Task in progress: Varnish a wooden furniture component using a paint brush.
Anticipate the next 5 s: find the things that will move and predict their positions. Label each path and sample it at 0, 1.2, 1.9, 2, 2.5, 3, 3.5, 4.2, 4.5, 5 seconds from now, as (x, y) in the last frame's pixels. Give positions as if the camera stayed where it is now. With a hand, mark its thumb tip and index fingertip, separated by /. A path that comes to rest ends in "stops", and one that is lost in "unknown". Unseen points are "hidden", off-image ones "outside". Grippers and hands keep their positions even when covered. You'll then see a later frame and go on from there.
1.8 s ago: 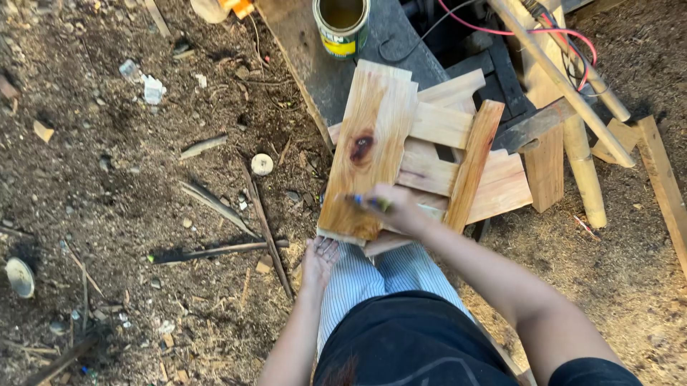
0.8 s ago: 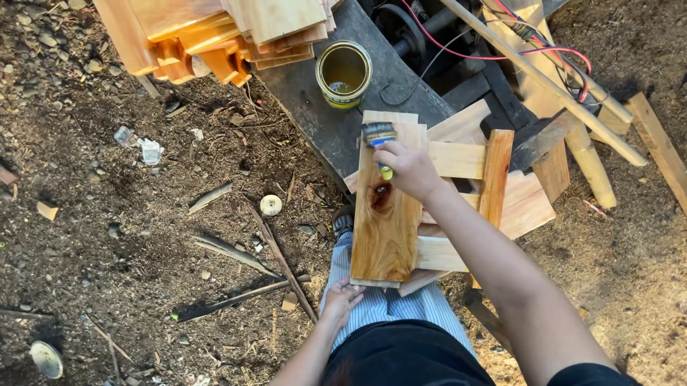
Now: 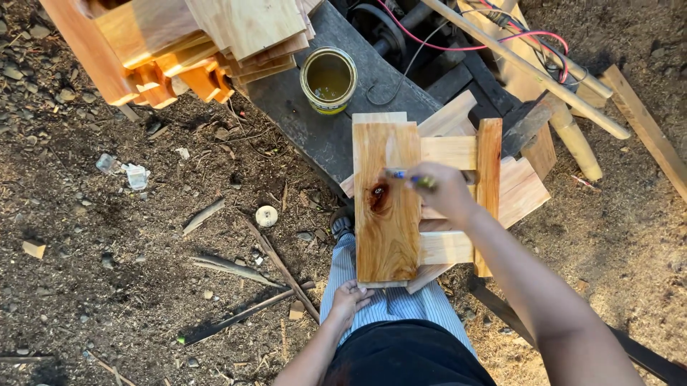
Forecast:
paint brush with blue and yellow handle: (408, 178) (327, 72) (322, 99) (321, 98) (355, 58) (370, 74) (419, 90) (411, 214) (406, 214) (422, 125)
slatted wooden panel with dark knot: (425, 200) (428, 205) (422, 203) (422, 203) (419, 201) (417, 200) (415, 197) stops
right hand: (406, 186)/(406, 176) (322, 76)/(324, 66) (328, 106)/(323, 101) (329, 102)/(324, 98) (351, 59)/(357, 51) (378, 66)/(381, 61) (450, 88)/(444, 90) (410, 231)/(415, 224) (406, 213)/(404, 209) (418, 130)/(428, 122)

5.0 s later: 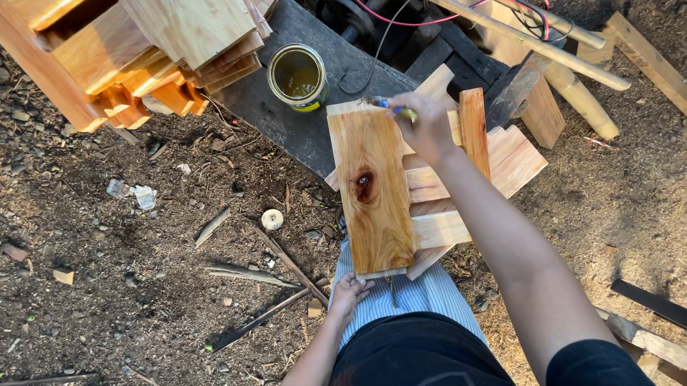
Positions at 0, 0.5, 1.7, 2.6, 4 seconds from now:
paint brush with blue and yellow handle: (390, 106) (405, 149) (391, 98) (449, 133) (410, 154)
right hand: (388, 112)/(395, 103) (410, 164)/(407, 154) (390, 105)/(391, 95) (457, 127)/(467, 124) (407, 157)/(408, 157)

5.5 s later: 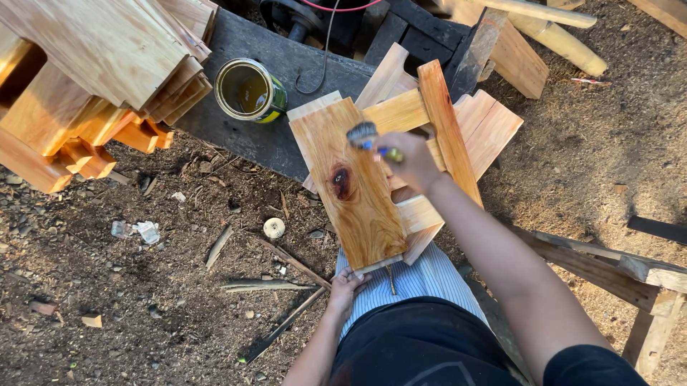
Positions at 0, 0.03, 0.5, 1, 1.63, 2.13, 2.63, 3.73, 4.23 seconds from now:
paint brush with blue and yellow handle: (371, 144) (372, 151) (410, 106) (420, 162) (431, 167) (407, 187) (431, 189) (457, 150) (436, 177)
slatted wooden panel with dark knot: (384, 172) (385, 171) (383, 172) (377, 172) (418, 171) stops
left hand: (361, 274)/(361, 267) (361, 274)/(361, 267) (360, 273)/(359, 267) (355, 273)/(353, 266) (400, 311)/(406, 301) unknown
right hand: (378, 154)/(371, 146) (377, 163)/(369, 155) (419, 98)/(422, 97) (428, 156)/(431, 154) (435, 164)/(439, 162) (396, 192)/(400, 194) (423, 199)/(422, 202) (454, 151)/(459, 152) (426, 193)/(424, 186)

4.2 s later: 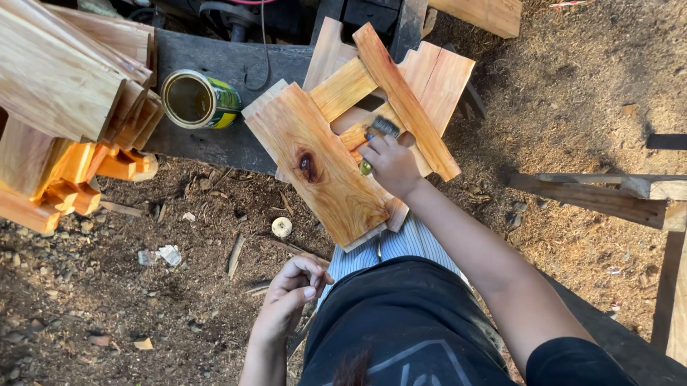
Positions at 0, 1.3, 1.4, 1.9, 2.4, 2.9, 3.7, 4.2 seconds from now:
paint brush with blue and yellow handle: (375, 139) (409, 197) (416, 184) (445, 170) (423, 153) (405, 175) (407, 161) (388, 163)
left hand: (313, 293)/(318, 273) (308, 268)/(308, 262) (314, 269)/(314, 265) (339, 283)/(338, 280) (363, 282)/(363, 279) (372, 291)/(372, 286) (374, 302)/(374, 296) (374, 310)/(373, 302)
right hand: (370, 157)/(365, 150) (407, 196)/(410, 197) (421, 187)/(422, 184) (445, 167)/(445, 163) (426, 152)/(427, 150) (406, 174)/(410, 170) (402, 161)/(408, 157) (394, 171)/(369, 166)

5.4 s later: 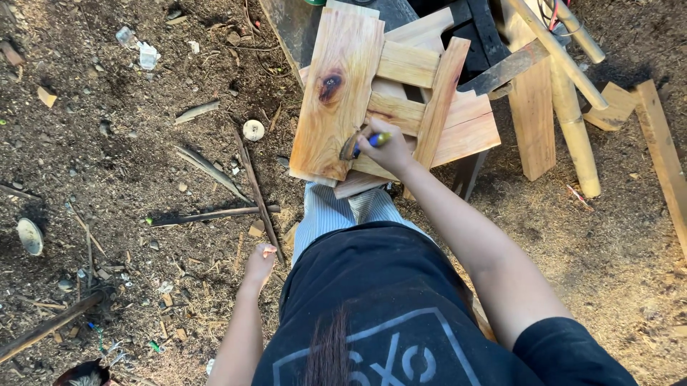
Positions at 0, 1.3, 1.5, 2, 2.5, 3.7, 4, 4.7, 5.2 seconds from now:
paint brush with blue and yellow handle: (363, 144) (489, 99) (486, 82) (491, 80) (518, 87) (564, 62) (534, 75) (526, 81) (469, 160)
slatted wooden panel with dark knot: (376, 104) (376, 104) (376, 104) (387, 108) (390, 106) (436, 94) (419, 100) (423, 102) (421, 89)
left hand: (274, 255)/(277, 250) (417, 209)/(405, 188) (420, 209)/(407, 192) (414, 205)/(407, 194) (402, 220)/(388, 203) (320, 151)/(338, 151) (301, 158)/(316, 157) (334, 107)/(316, 87) (332, 103)/(316, 80)
right hand: (357, 139)/(364, 139) (504, 60)/(486, 67) (489, 36)/(488, 48) (473, 41)/(469, 46) (508, 44)/(492, 53) outside (570, 3)/outside (561, 24)/(541, 21) (499, 163)/(484, 164)

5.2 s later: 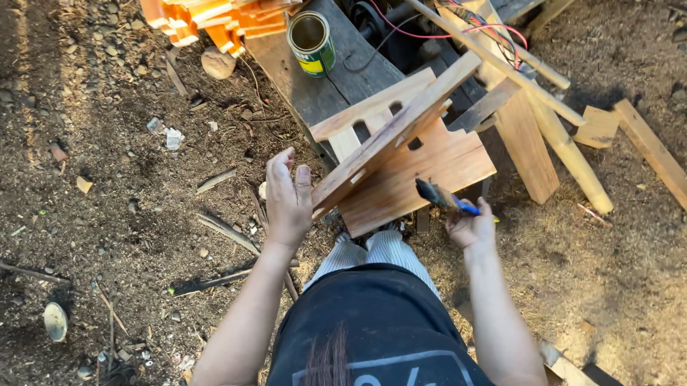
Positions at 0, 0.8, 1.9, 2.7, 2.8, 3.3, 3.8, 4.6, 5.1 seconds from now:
paint brush with blue and yellow handle: (453, 202) (423, 160) (430, 167) (422, 167) (423, 166) (479, 144) (489, 101) (475, 93) (489, 103)
left hand: (306, 168)/(292, 150) (298, 167)/(274, 153) stops
right hand: (481, 200)/(467, 203) (418, 166)/(417, 156) (428, 171)/(428, 163) (421, 175)/(418, 169) (420, 174)/(418, 167) (478, 145)/(478, 140) (485, 107)/(487, 100) (473, 88)/(476, 83) (484, 103)/(487, 98)

